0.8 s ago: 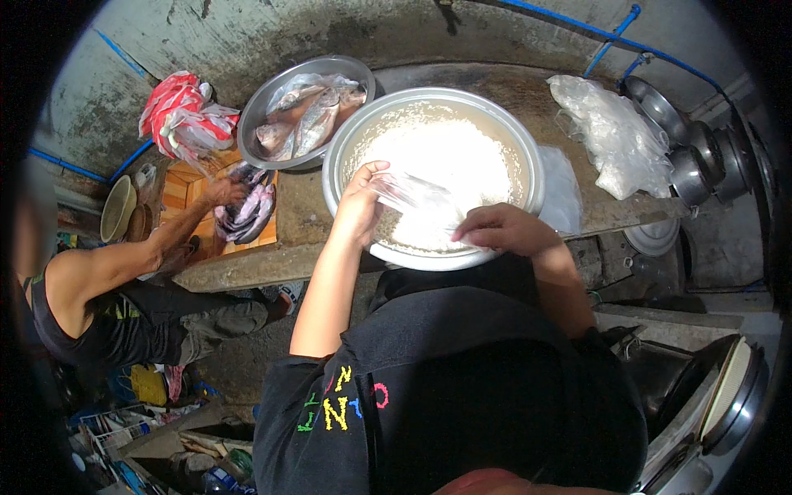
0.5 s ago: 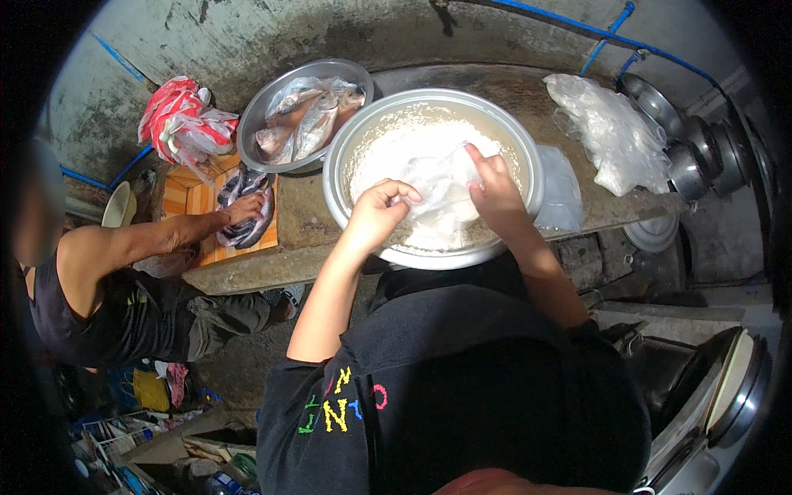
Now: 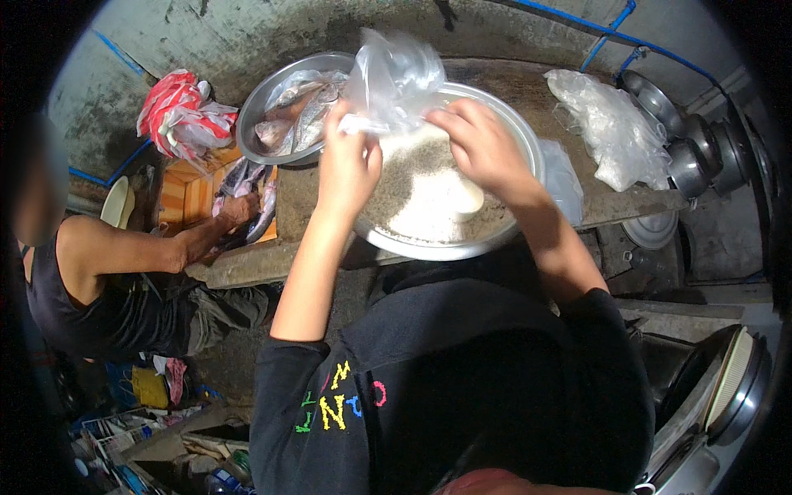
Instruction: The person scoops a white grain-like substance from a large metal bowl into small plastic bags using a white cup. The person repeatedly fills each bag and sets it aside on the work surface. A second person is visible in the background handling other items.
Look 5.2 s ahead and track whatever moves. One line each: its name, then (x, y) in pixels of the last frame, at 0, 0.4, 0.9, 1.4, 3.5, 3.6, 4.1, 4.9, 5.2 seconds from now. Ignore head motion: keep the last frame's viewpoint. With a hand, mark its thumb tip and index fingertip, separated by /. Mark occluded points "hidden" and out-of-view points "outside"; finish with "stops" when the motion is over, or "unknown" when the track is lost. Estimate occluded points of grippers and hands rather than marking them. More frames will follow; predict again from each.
clear plastic bag: (394, 84) (399, 165) (251, 164) (240, 191) (333, 142) (338, 143) (413, 129) (447, 137) (452, 138)
white cup: (463, 198) (467, 203) (475, 158) (410, 192) (450, 195) (453, 193) (485, 152) (455, 108) (461, 99)
left hand: (370, 160)/(359, 122) (370, 194)/(359, 150) (250, 211)/(224, 192) (238, 231)/(216, 216) (320, 186)/(297, 155) (325, 184)/(302, 154) (396, 156)/(373, 120) (428, 128)/(409, 90) (430, 122)/(413, 81)
right hand: (457, 149)/(437, 128) (499, 203)/(490, 191) (463, 139)/(472, 137) (417, 181)/(422, 178) (461, 174)/(467, 181) (464, 172)/(470, 180) (502, 128)/(502, 140) (457, 133)/(456, 126) (460, 129)/(459, 121)

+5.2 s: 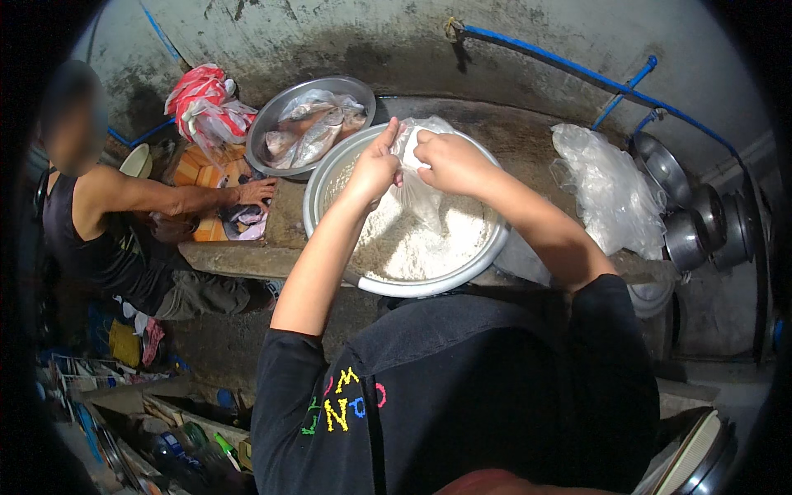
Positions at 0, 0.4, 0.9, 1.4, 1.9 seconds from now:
clear plastic bag: (418, 183) (404, 200) (397, 188) (374, 198) (393, 202)
white cup: (418, 150) (411, 161) (464, 124) (430, 234) (430, 234)
left hand: (397, 165)/(393, 123) (392, 164)/(392, 123) (367, 166)/(369, 123) (340, 177)/(353, 124) (360, 189)/(377, 132)
right hand: (425, 176)/(427, 168) (419, 181)/(426, 171) (505, 130)/(498, 134) (415, 214)/(420, 194) (432, 206)/(449, 161)

